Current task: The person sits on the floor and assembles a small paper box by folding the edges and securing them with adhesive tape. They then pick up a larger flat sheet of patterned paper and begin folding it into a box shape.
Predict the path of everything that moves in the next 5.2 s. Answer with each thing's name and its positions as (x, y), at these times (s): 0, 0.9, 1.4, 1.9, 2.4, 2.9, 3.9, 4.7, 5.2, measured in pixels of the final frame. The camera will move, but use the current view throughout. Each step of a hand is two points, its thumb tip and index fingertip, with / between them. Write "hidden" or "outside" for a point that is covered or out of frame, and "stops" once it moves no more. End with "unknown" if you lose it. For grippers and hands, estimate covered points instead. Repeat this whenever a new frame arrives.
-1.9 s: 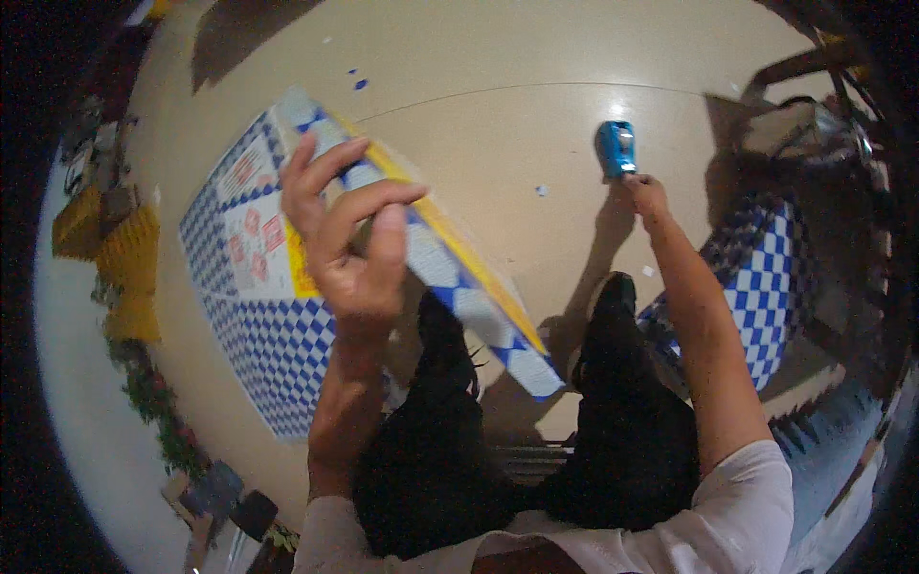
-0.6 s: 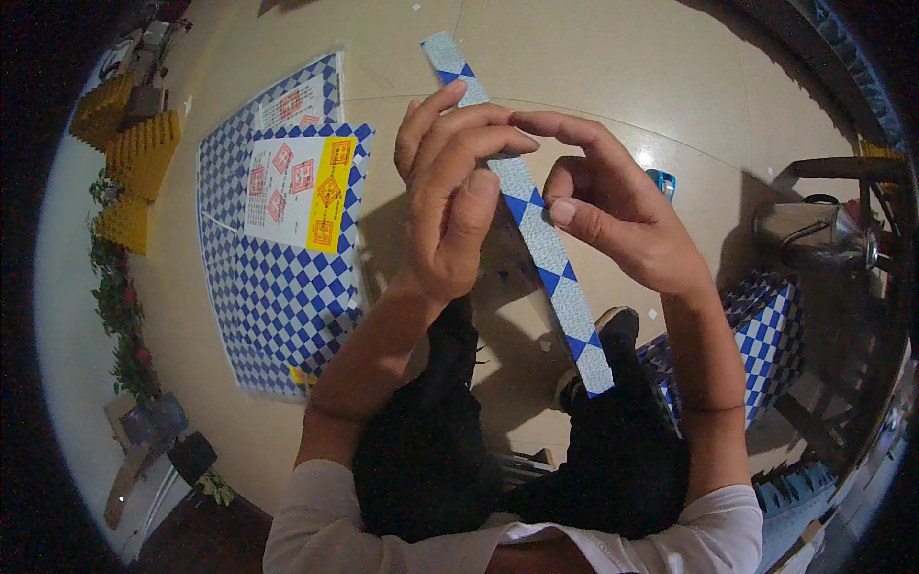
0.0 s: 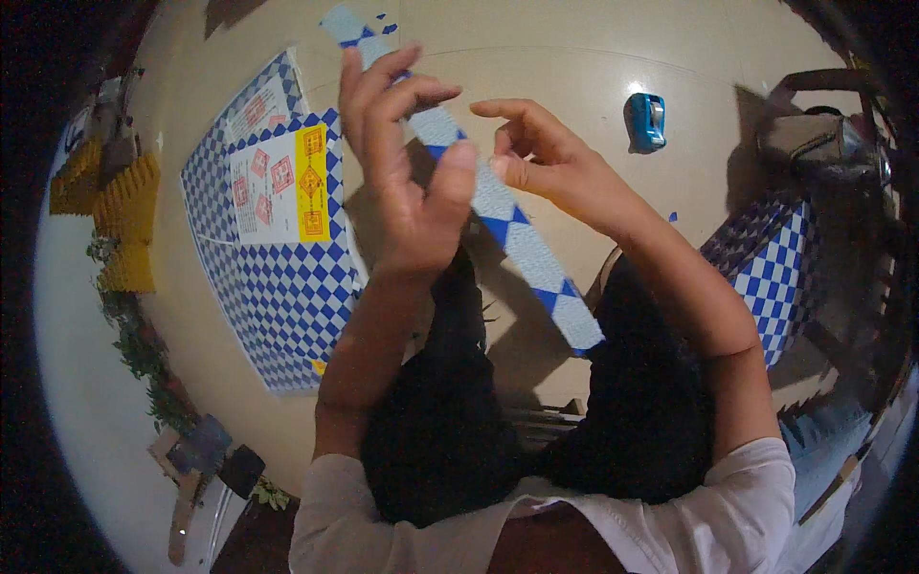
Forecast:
folded blue-checkered paper box: (482, 189) (448, 131) (522, 97) (871, 310) (796, 324) (787, 325) (759, 262) stops
large blue-checkered paper sheet with printed label: (287, 247) (287, 247) (287, 247) (287, 247) (287, 247) (287, 247) (287, 247) (264, 309) (268, 313)
left hand: (467, 150)/(445, 86) (296, 207)/(281, 183) (327, 164)/(312, 138) (331, 183)/(383, 150) (310, 297)/(323, 270) (340, 337)/(348, 314) (395, 350)/(394, 333) (363, 338)/(361, 353) (349, 325)/(353, 319)
right hand: (491, 169)/(477, 115) (657, 158)/(657, 116) (754, 228)/(757, 170) (814, 437)/(831, 422) (735, 395)/(752, 376) (733, 397)/(754, 383) (774, 371)/(796, 365) (714, 455)/(717, 420) (493, 471)/(507, 445)

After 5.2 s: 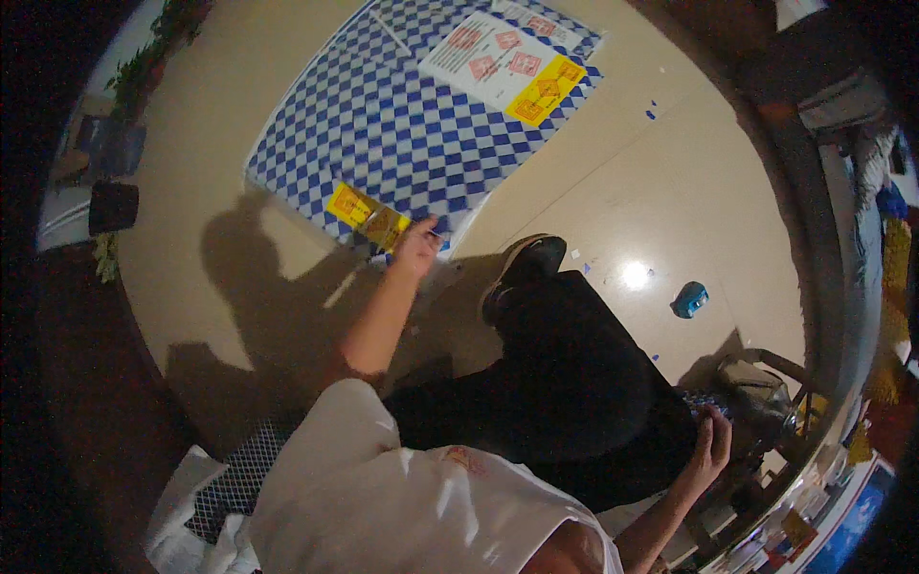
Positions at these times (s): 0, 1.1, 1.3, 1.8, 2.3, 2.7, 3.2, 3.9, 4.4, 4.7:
large blue-checkered paper sheet with printed label: (452, 126) (460, 137) (467, 131) (463, 122) (472, 117) (471, 114) (479, 112) (402, 183) (408, 167) (407, 174)
left hand: (433, 216)/(434, 213) (417, 128)/(417, 126) (416, 123)/(412, 127) (406, 92)/(412, 88) (401, 87)/(405, 76) (401, 77)/(399, 75) (393, 78)/(401, 69) (365, 128)/(373, 128) (377, 109)/(389, 97) (365, 129)/(377, 122)
right hand: (708, 423)/(709, 411) (521, 230)/(539, 225) (514, 229)/(525, 225) (545, 177)/(553, 180) (548, 153)/(552, 160) (545, 163)/(545, 163) (529, 183)/(533, 176) (459, 219)/(461, 210) (481, 202)/(481, 193) (474, 211)/(471, 203)

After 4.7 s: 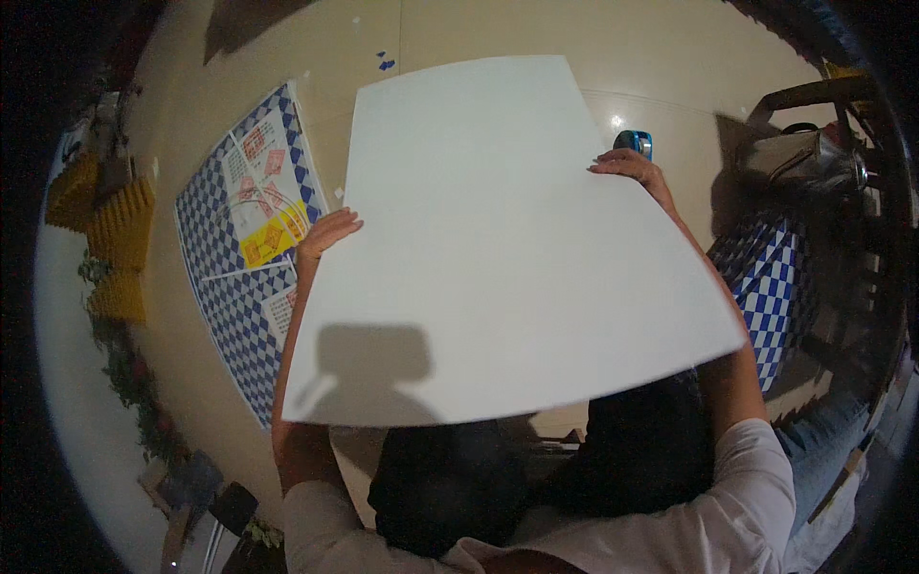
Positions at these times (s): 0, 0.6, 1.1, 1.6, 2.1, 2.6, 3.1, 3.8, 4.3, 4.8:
large blue-checkered paper sheet with printed label: (481, 230) (487, 262) (479, 253) (468, 190) (464, 186) (468, 186) (467, 187) (467, 185) (455, 184) (450, 187)
left hand: (353, 248)/(358, 223) (394, 314)/(390, 283) (376, 299)/(385, 279) (380, 263)/(373, 275) (379, 257)/(371, 270) (382, 255)/(371, 258) (373, 259)/(351, 257) (442, 252)/(444, 249) (469, 230)/(470, 225) (463, 233)/(470, 229)
right hand: (611, 175)/(594, 171) (598, 247)/(583, 242) (589, 239)/(582, 233) (577, 223)/(589, 220) (575, 226)/(581, 218) (578, 219)/(589, 221) (586, 200)/(590, 208) (584, 219)/(597, 197) (571, 223)/(575, 205) (512, 235)/(510, 244)

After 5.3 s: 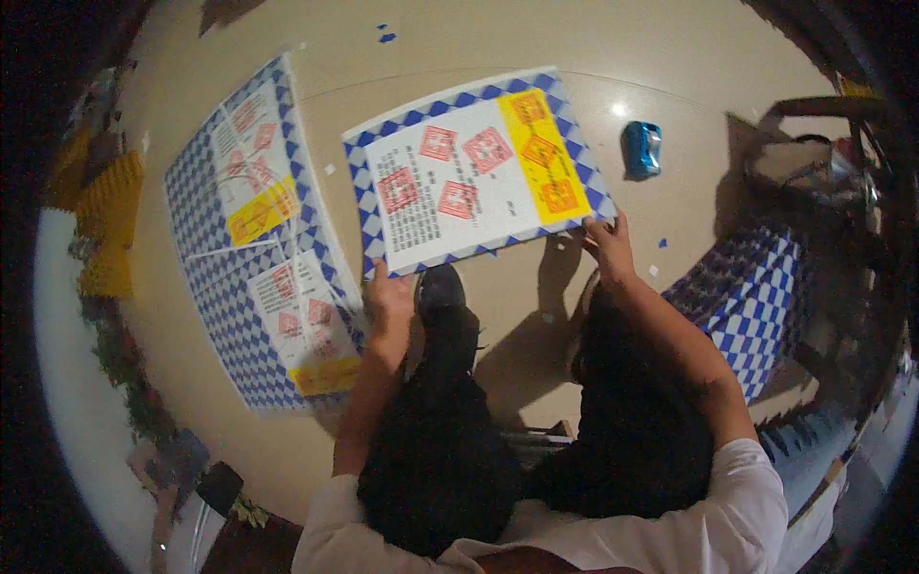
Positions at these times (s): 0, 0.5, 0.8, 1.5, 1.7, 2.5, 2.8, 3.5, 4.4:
large blue-checkered paper sheet with printed label: (471, 172) (469, 170) (471, 165) (523, 265) (534, 297) (624, 532) (609, 481) (643, 461) (638, 472)
left hand: (372, 259)/(388, 253) (356, 261)/(352, 243) (326, 262)/(322, 234) (234, 258)/(241, 237) (261, 260)/(272, 239) outside/(686, 493) (716, 467)/(646, 372) (677, 390)/(729, 324) (603, 386)/(604, 334)
right hand: (589, 219)/(601, 206) (598, 218)/(601, 199) (622, 192)/(632, 179) (785, 179)/(774, 148) (821, 289)/(807, 244) outside/(764, 546) (749, 483)/(772, 414) (753, 439)/(781, 411) unknown

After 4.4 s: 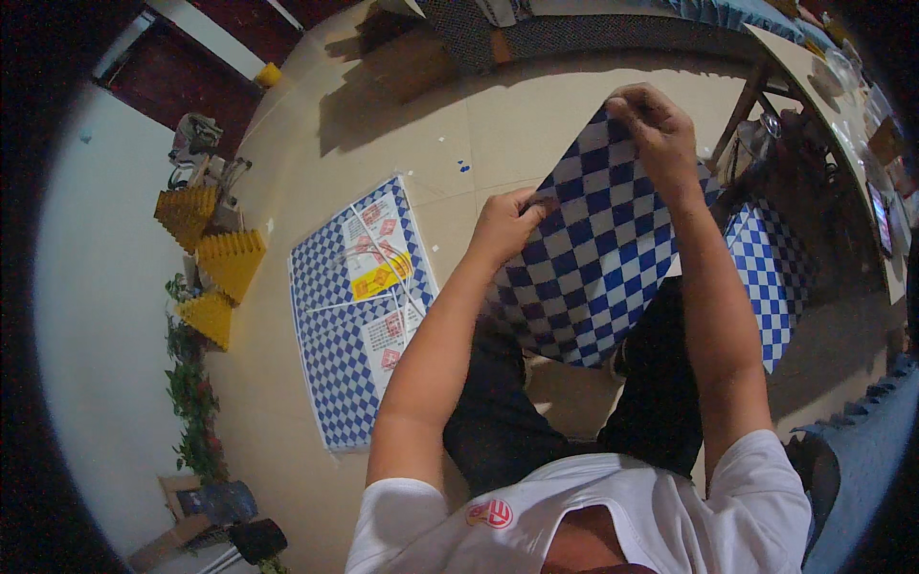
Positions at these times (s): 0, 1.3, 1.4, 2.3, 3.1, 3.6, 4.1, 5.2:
large blue-checkered paper sheet with printed label: (592, 247) (584, 232) (580, 233) (574, 242) (539, 257) (552, 265) (553, 266) (535, 263)
left hand: (549, 202)/(548, 195) (519, 250)/(523, 240) (517, 254)/(521, 245) (515, 260)/(529, 237) (489, 257)/(478, 249) (509, 245)/(502, 249) (514, 246)/(506, 246) (529, 248)/(532, 231)
right hand: (612, 103)/(613, 101) (606, 151)/(594, 112) (608, 157)/(592, 118) (583, 222)/(582, 215) (582, 229)/(589, 225) (567, 232)/(571, 239) (575, 236)/(570, 239) (554, 240)/(553, 233)

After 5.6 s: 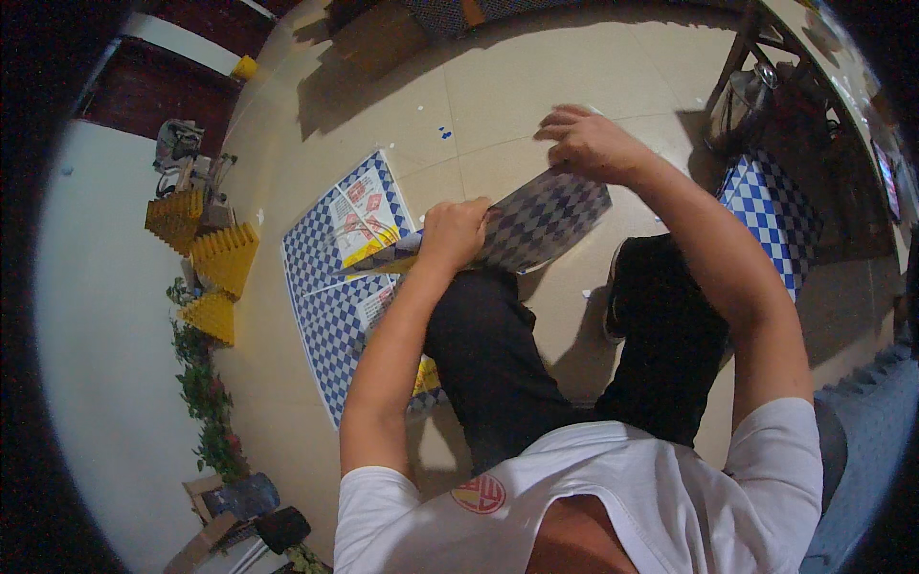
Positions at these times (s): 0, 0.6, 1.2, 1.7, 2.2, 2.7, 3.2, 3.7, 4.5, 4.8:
large blue-checkered paper sheet with printed label: (503, 230) (499, 230) (496, 229) (502, 225) (505, 218) (523, 222) (470, 216) (383, 228) (506, 223) (499, 231)
left hand: (488, 214)/(487, 210) (496, 212)/(493, 204) (455, 208)/(452, 208) (463, 200)/(462, 202) (479, 209)/(477, 198) (450, 233)/(453, 225) (314, 227)/(312, 227) (406, 98)/(409, 79) (495, 148)/(495, 155) (511, 155)/(508, 162)
right hand: (561, 168)/(557, 162) (538, 183)/(534, 177) (520, 199)/(488, 174) (515, 212)/(498, 188) (521, 189)/(518, 180) (533, 185)/(525, 183) (536, 161)/(527, 154) (504, 165)/(479, 123) (534, 154)/(539, 143) (530, 155)/(535, 152)

